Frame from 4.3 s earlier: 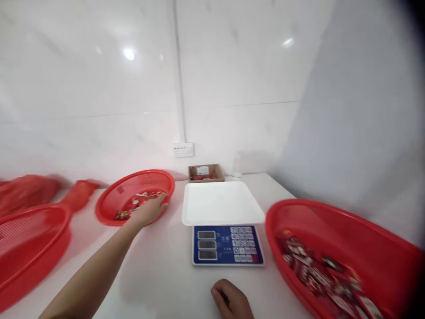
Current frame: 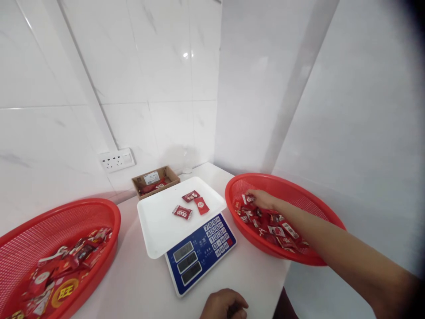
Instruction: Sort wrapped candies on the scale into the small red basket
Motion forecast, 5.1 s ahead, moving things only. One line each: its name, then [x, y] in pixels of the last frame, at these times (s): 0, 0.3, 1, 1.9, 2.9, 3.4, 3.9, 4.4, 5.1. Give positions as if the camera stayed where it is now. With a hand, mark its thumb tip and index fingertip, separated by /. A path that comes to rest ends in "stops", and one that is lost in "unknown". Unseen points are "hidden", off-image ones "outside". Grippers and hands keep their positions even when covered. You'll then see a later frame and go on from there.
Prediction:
bright red candy with round logo: [201, 206] [201, 206] [201, 206] [201, 206] [199, 202] [178, 218] [177, 218] [176, 219] [189, 212]
red 520 candy: hidden hidden [195, 215] [195, 215] [194, 213] [176, 210] [170, 221] [173, 215] [169, 222]
long red candy with checkered ends: [248, 198] [255, 187] [196, 192] [208, 198] hidden hidden [208, 201] stops
right hand: [245, 201]/[243, 197] [251, 191]/[251, 188] [192, 200]/[190, 191] [205, 193]/[202, 183] [196, 208]/[192, 202] [180, 208]/[181, 208] [171, 210]/[182, 228] [184, 201]/[187, 214] [194, 195]/[188, 192]

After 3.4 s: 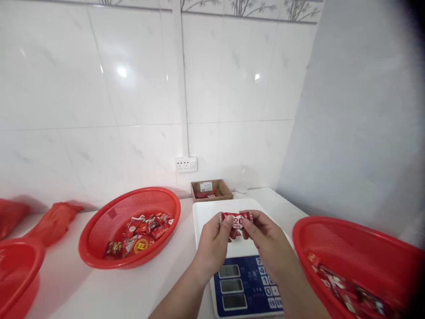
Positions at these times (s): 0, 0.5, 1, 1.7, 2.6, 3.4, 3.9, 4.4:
bright red candy with round logo: [238, 228] [235, 229] [233, 229] [245, 229] [225, 220] [232, 225] [232, 226] [229, 223]
red 520 candy: [237, 220] [229, 228] [231, 225] [226, 228] [219, 230] [227, 240] [224, 238] [221, 234]
left hand: [231, 214]/[236, 229] [225, 217]/[229, 233] [229, 221]/[232, 232] [225, 220]/[228, 220] [224, 217]/[226, 224] [232, 226]/[230, 235] [227, 221]/[226, 230] [223, 218]/[223, 227]
right hand: [243, 219]/[241, 221] [233, 217]/[239, 241] [244, 216]/[244, 230] [253, 214]/[246, 209] [228, 222]/[233, 235] [239, 215]/[236, 228] [236, 217]/[241, 236] [235, 216]/[235, 231]

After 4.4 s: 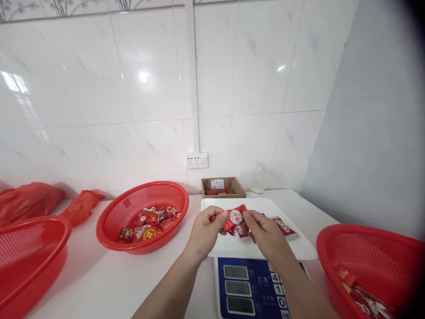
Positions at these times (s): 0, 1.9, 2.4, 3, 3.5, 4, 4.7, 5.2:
bright red candy with round logo: [236, 217] [240, 219] [241, 220] [243, 223] [254, 214] [254, 223] [236, 248] [236, 248]
red 520 candy: [226, 227] [227, 230] [228, 231] [231, 231] [224, 213] [228, 214] [236, 221] [224, 215]
left hand: [229, 211]/[228, 220] [231, 211]/[231, 222] [232, 212]/[231, 223] [234, 213]/[232, 224] [227, 213]/[222, 203] [231, 216]/[225, 205] [234, 212]/[233, 222] [223, 209]/[221, 220]

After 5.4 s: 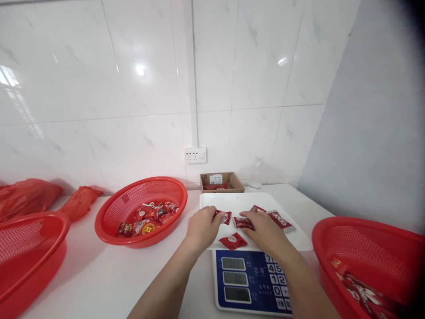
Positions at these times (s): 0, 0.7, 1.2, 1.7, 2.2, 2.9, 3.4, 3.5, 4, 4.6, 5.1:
dark red candy with four white circles: [243, 222] [235, 209] [238, 213] [241, 213] [241, 214] [230, 211] stops
left hand: [222, 212]/[218, 221] [236, 216]/[235, 225] [239, 221]/[241, 230] [240, 219]/[238, 229] [242, 222]/[241, 228] [224, 201]/[222, 208] [222, 202]/[221, 215] stops
right hand: [246, 227]/[239, 214] [237, 207]/[230, 205] [241, 204]/[241, 216] [244, 202]/[247, 218] [244, 202]/[245, 217] [238, 208]/[242, 222] stops

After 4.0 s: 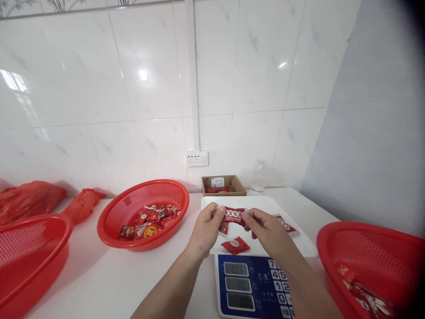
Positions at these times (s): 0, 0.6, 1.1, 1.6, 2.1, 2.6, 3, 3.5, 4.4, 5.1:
bright red candy with round logo: [236, 245] [236, 245] [236, 245] [236, 245] [236, 245] [236, 245] [236, 245] [236, 245] [233, 236] [243, 210]
dark red candy with four white circles: [234, 215] [235, 215] [235, 215] [235, 215] [235, 214] [237, 214] [241, 217] [242, 222] stops
left hand: [225, 205]/[223, 219] [227, 206]/[223, 219] [226, 206]/[223, 219] [227, 206]/[223, 219] [227, 206]/[224, 219] [226, 207]/[224, 217] [225, 208]/[223, 208] [226, 209]/[224, 209] [227, 208]/[226, 210] [232, 210]/[232, 224]
right hand: [241, 211]/[248, 227] [243, 211]/[247, 225] [243, 211]/[247, 225] [243, 211]/[246, 224] [244, 210]/[246, 223] [247, 210]/[248, 222] [250, 212]/[254, 225] [251, 218]/[255, 230] [233, 239]/[232, 246] [249, 204]/[241, 213]

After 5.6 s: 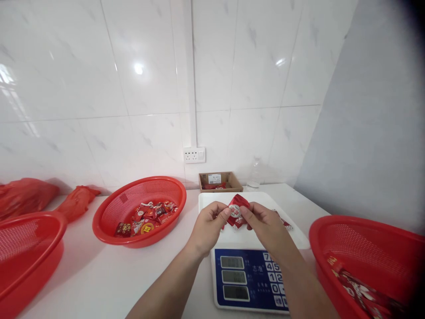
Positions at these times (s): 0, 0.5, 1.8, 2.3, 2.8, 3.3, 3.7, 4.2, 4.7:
bright red candy with round logo: [236, 210] [233, 212] [258, 230] [256, 230] stops
red 520 candy: [221, 221] [221, 221] [221, 221] [228, 216] [232, 216] [234, 217] [231, 217] stops
dark red candy with four white circles: [239, 220] [239, 220] [239, 220] [238, 227] [239, 231] stops
dark red candy with white print: [255, 211] [255, 211] [255, 211] [255, 211] [241, 213] stops
long red candy with checkered ends: [285, 222] [285, 222] [285, 222] [285, 222] [285, 222] [258, 217] [255, 216] [259, 210] [257, 212]
left hand: [231, 207]/[231, 215] [231, 208]/[233, 210] [224, 224]/[225, 222] [226, 227]/[229, 223] [232, 230]/[232, 223] [237, 236]/[239, 228] [236, 234]/[235, 228] [231, 228]/[231, 225] [228, 227]/[231, 229]
right hand: [239, 205]/[244, 220] [236, 211]/[239, 219] [266, 213]/[260, 213] [239, 222]/[233, 225] [248, 215]/[246, 210] [254, 217]/[246, 212] [260, 219]/[251, 218] [262, 215]/[254, 213] [254, 216]/[249, 210]

